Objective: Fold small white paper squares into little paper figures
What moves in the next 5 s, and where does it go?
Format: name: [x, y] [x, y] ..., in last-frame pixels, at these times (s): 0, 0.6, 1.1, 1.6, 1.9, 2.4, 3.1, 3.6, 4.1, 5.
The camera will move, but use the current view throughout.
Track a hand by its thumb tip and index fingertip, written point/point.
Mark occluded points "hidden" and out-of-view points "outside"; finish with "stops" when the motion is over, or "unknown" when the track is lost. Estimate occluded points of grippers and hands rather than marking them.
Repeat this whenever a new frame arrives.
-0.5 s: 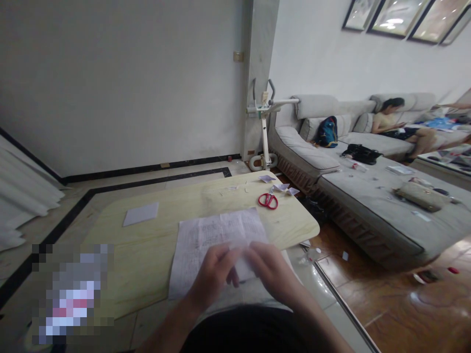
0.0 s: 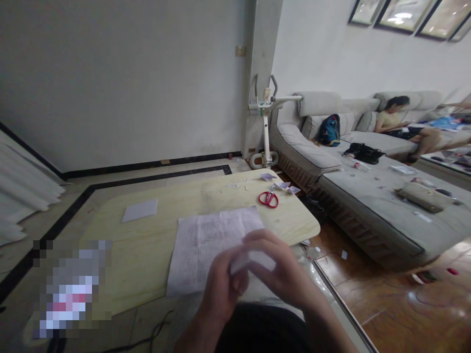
small folded white paper: [250, 261] [244, 259] [241, 255] [240, 256] [239, 254] [227, 249] [207, 245] [209, 244] [215, 245] [220, 250]
red-handled scissors: [269, 198] [269, 198] [269, 198] [269, 198] [269, 198] [269, 198] [269, 201] [270, 203] [269, 219] [262, 252]
left hand: [242, 253]/[243, 266] [245, 263]/[246, 280] [243, 260]/[244, 280] [242, 264]/[240, 284] [242, 262]/[241, 270] [224, 249]/[224, 269] [207, 239]/[203, 240] [209, 231]/[213, 244] [220, 231]/[220, 239] [230, 245]/[232, 254]
right hand: [249, 263]/[241, 250] [248, 251]/[257, 272] [249, 254]/[257, 278] [244, 263]/[251, 284] [242, 259]/[243, 282] [237, 257]/[237, 276] unknown

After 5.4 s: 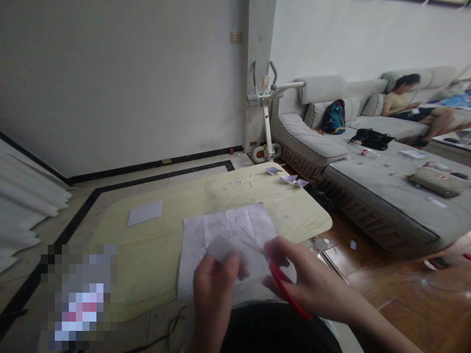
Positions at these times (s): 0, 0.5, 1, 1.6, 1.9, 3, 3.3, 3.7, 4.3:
small folded white paper: [232, 255] [251, 260] [255, 272] [251, 261] [251, 259] [237, 257] [240, 257] [236, 258] [232, 260]
red-handled scissors: [274, 268] [287, 246] [282, 254] [279, 251] [277, 252] [287, 256] [286, 262] [272, 268] [266, 266]
left hand: [239, 252]/[242, 267] [258, 261]/[264, 268] [249, 263]/[253, 286] [237, 242]/[243, 267] [241, 242]/[246, 265] [242, 248]/[242, 260] [244, 253]/[250, 262] [244, 263]/[249, 267] [239, 259]/[238, 263]
right hand: [265, 282]/[269, 266] [262, 261]/[268, 248] [260, 268]/[270, 263] [258, 261]/[269, 262] [258, 261]/[268, 261] [269, 261]/[277, 256] [279, 274]/[276, 252] [277, 280]/[269, 267] [270, 277]/[265, 266]

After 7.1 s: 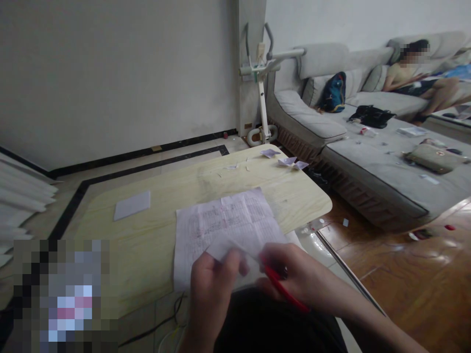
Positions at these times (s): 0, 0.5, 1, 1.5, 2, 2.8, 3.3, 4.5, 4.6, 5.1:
small folded white paper: [233, 255] [233, 255] [233, 252] [236, 252] [239, 253] [241, 253] [245, 247] [243, 207] stops
red-handled scissors: [266, 269] [266, 271] [266, 273] [267, 269] [267, 267] [267, 266] [268, 260] [260, 217] [259, 216] [258, 213]
left hand: [236, 251]/[243, 272] [239, 254]/[245, 272] [240, 254]/[249, 273] [244, 251]/[250, 272] [240, 245]/[246, 262] [244, 247]/[250, 265] [249, 240]/[253, 254] [245, 202]/[246, 214] [245, 201]/[244, 214] [240, 196]/[239, 207]
right hand: [263, 284]/[268, 281] [263, 289]/[267, 277] [260, 284]/[262, 279] [261, 278]/[267, 283] [265, 282]/[268, 281] [261, 278]/[265, 278] [261, 267]/[267, 275] [260, 222]/[262, 223] [260, 222]/[262, 222] [259, 220]/[261, 219]

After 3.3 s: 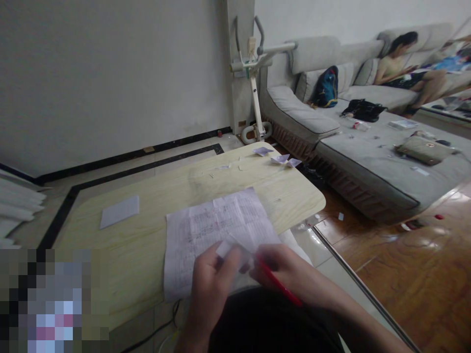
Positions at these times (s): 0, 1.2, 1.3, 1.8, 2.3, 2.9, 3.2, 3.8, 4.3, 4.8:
small folded white paper: [235, 253] [234, 209] [233, 207] [234, 206] [226, 197] [214, 185] [214, 184] [212, 186] [211, 186] [200, 187]
red-handled scissors: [260, 264] [251, 219] [251, 218] [250, 215] [241, 206] [228, 190] [226, 190] [225, 193] [225, 191] [247, 176]
left hand: [239, 245]/[243, 260] [235, 204]/[237, 217] [236, 203]/[236, 216] [230, 198]/[230, 210] [222, 188]/[224, 200] [210, 175]/[211, 187] [209, 176]/[210, 187] [210, 178]/[212, 186] [208, 178]/[209, 187] [195, 178]/[198, 189]
right hand: [252, 272]/[259, 280] [252, 224]/[254, 225] [252, 224]/[254, 224] [251, 221]/[253, 221] [240, 215]/[241, 212] [226, 193]/[229, 195] [224, 192]/[228, 195] [221, 194]/[226, 199] [222, 194]/[228, 198] [245, 178]/[250, 184]

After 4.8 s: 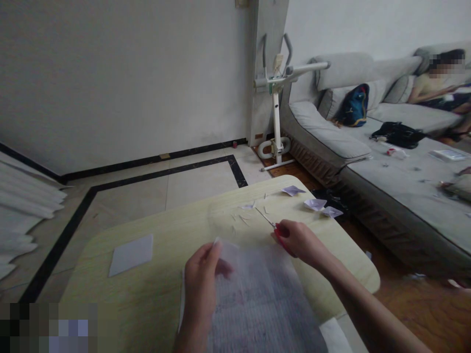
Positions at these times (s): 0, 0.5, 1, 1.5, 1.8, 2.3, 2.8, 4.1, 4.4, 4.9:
small folded white paper: [227, 254] [233, 277] outside outside outside outside outside outside outside outside
red-handled scissors: [277, 229] [298, 239] [308, 260] stops
left hand: [222, 242]/[224, 254] [226, 265]/[228, 279] [248, 340]/[252, 351] outside outside outside outside outside outside outside
right hand: [276, 232]/[281, 240] [300, 244]/[304, 249] [280, 348]/[272, 319] outside outside outside outside outside outside outside

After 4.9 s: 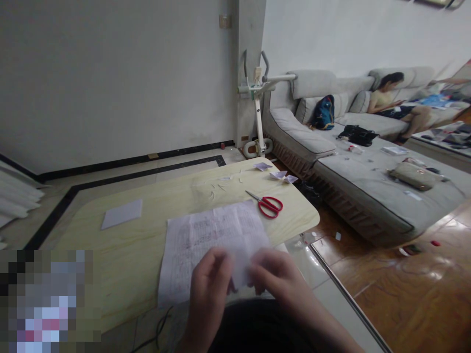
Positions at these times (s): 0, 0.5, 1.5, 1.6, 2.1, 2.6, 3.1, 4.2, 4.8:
small folded white paper: [241, 268] [242, 269] [239, 260] [234, 259] [234, 270] [233, 275] [238, 281] [237, 265] [236, 263]
left hand: [232, 252]/[231, 264] [235, 253]/[234, 269] [230, 256]/[242, 277] [228, 251]/[240, 272] [228, 260]/[230, 261] [234, 258]/[243, 274] [235, 259]/[251, 281] [241, 260]/[245, 259] [241, 257]/[247, 262]
right hand: [243, 266]/[251, 278] [250, 261]/[252, 273] [264, 244]/[257, 241] [260, 249]/[253, 239] [244, 260]/[234, 254] [247, 259]/[239, 262] [250, 263]/[251, 273] [245, 259]/[248, 266] [247, 258]/[248, 261]

